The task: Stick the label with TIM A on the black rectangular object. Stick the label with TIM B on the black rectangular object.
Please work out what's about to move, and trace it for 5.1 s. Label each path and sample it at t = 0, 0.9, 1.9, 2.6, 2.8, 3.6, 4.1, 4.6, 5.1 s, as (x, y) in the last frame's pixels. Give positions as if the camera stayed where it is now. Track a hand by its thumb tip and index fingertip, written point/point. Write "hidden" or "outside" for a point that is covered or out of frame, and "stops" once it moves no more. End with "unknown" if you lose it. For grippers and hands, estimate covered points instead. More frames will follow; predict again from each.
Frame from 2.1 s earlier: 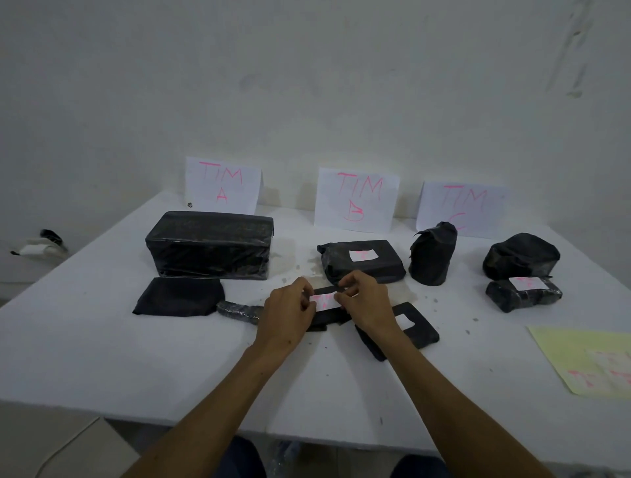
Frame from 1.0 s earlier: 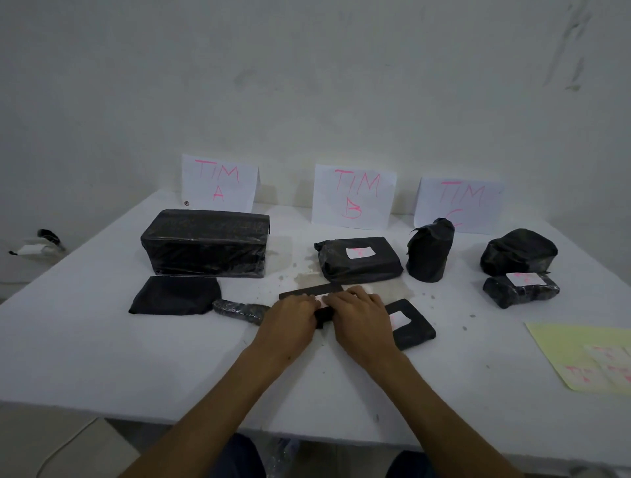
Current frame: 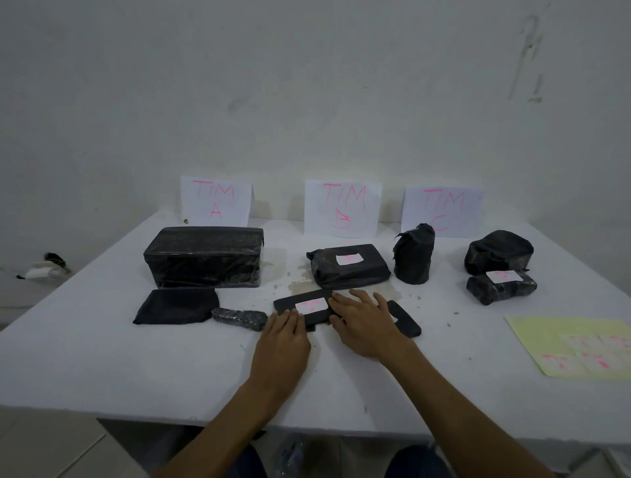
white label with pink writing: (581, 342) (581, 342) (581, 342) (582, 341) (582, 338) (594, 325) (556, 318) (429, 308) (303, 299)
yellow backing sheet: (577, 345) (577, 345) (577, 345) (562, 350) (558, 349) (547, 349) (542, 336) stops
left hand: (295, 348)/(295, 323) (537, 365)/(533, 351) (554, 363)/(541, 341) (552, 363)/(539, 344) (551, 363)/(539, 343) (542, 361)/(534, 347) (528, 340)/(515, 320) (429, 315)/(423, 289) (279, 307)/(277, 276)
right hand: (333, 313)/(331, 295) (579, 349)/(568, 337) (599, 343)/(600, 338) (604, 336)/(605, 340) (603, 337)/(607, 339) (621, 331)/(618, 328) (565, 319)/(571, 319) (438, 307)/(442, 304) (313, 299)/(315, 293)

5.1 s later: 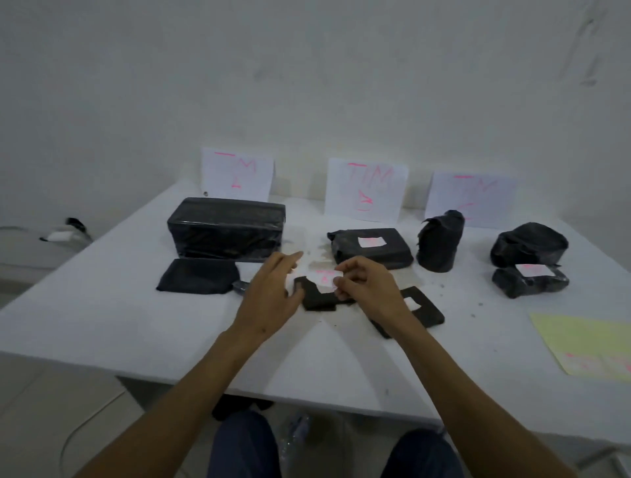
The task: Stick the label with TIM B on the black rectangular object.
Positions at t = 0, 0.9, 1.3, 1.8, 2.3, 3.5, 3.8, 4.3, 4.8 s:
white label with pink writing: (326, 278) (265, 295) stops
small slim black wrapped object: (242, 287) (242, 287) (242, 287) (242, 287) (242, 287) (267, 302) stops
left hand: (301, 284)/(301, 253) (250, 310)/(253, 281) (255, 296)/(254, 286) (255, 298)/(254, 291) (256, 300)/(257, 292) (250, 305)/(253, 287) (256, 306)/(251, 293) (254, 302)/(252, 292) (248, 310)/(243, 288)
right hand: (337, 278)/(339, 273) (273, 291)/(275, 283) (271, 293)/(274, 285) (272, 291)/(275, 289) (278, 289)/(279, 287) (290, 297)/(285, 283) (280, 298)/(277, 283) (283, 300)/(281, 285) (300, 299)/(291, 283)

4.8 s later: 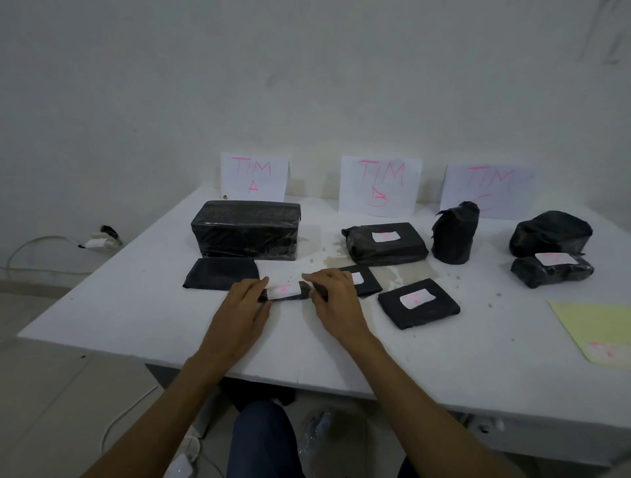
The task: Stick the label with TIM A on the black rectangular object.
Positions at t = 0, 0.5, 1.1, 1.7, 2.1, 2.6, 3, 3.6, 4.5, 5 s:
white label with pink writing: hidden outside outside outside outside outside outside (612, 319) (407, 271) (277, 262)
left hand: (268, 304)/(262, 283) (418, 307)/(425, 297) outside outside outside outside outside (599, 308)/(583, 293) (397, 263)/(396, 262) (262, 255)/(261, 256)
right hand: (316, 293)/(307, 277) (461, 286)/(450, 280) outside outside outside outside outside (621, 320)/outside (419, 274)/(419, 258) (288, 265)/(287, 249)

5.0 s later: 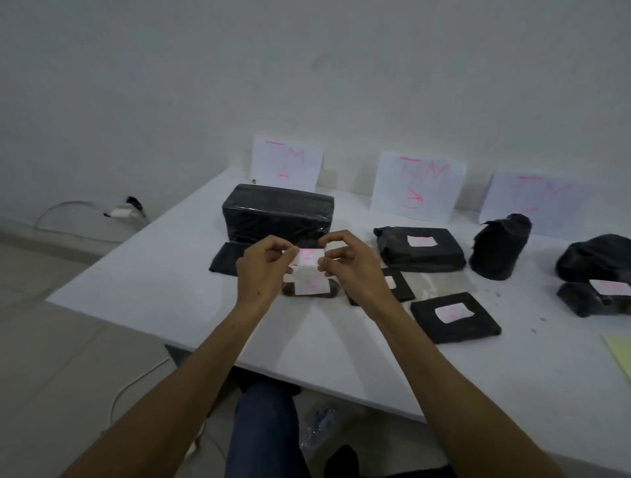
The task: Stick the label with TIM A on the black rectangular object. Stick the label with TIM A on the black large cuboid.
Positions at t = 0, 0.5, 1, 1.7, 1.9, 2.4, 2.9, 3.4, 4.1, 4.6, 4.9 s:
white label with pink writing: (309, 257) (251, 250) (250, 257) stops
left hand: (294, 248)/(293, 248) (238, 244)/(240, 243) (236, 250)/(237, 248) (243, 257)/(245, 254) (250, 266)/(254, 257) (243, 271)/(232, 252) (303, 278)/(303, 272) (498, 326)/(501, 316) outside/(630, 370) outside/(625, 371) outside/(604, 363)
right hand: (321, 262)/(322, 245) (261, 258)/(260, 247) (258, 263)/(260, 254) (258, 264)/(261, 266) (258, 265)/(258, 266) (261, 277)/(262, 263) (344, 259)/(338, 257) (554, 311)/(544, 304) outside outside outside

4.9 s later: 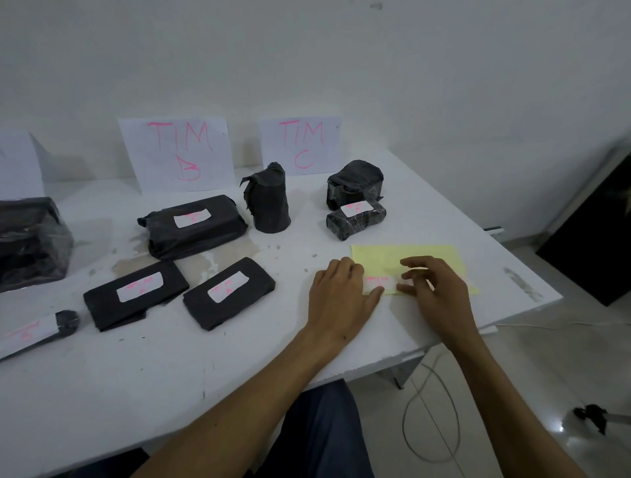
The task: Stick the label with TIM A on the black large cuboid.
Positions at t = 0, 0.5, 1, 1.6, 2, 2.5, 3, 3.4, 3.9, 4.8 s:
white label with pink writing: (378, 283) hidden hidden (362, 266) (337, 268) (239, 264) (119, 259) outside outside outside
left hand: (377, 283)/(358, 275) (397, 283)/(384, 282) (394, 277)/(388, 281) (348, 254)/(349, 264) (323, 255)/(329, 259) (296, 239)/(295, 255) (132, 263)/(130, 253) outside outside outside
right hand: (422, 273)/(406, 263) (424, 272)/(410, 263) (407, 284)/(400, 271) (401, 278)/(399, 266) (377, 281)/(397, 266) (299, 226)/(292, 248) (158, 254)/(156, 255) (24, 240)/(31, 237) outside outside

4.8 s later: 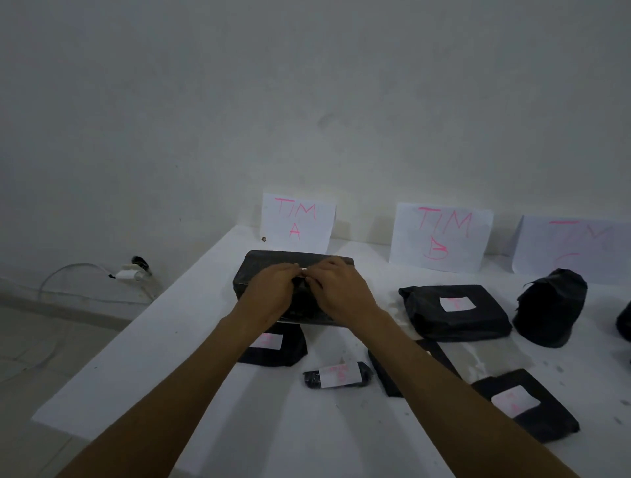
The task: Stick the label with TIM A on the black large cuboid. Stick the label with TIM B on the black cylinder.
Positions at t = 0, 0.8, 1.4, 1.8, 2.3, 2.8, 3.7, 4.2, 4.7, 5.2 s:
left hand: (291, 283)/(299, 272) (313, 309)/(308, 280) (469, 332)/(472, 329) outside outside outside outside outside outside outside
right hand: (312, 278)/(307, 278) (360, 302)/(356, 278) (541, 353)/(533, 341) outside outside outside outside outside outside outside

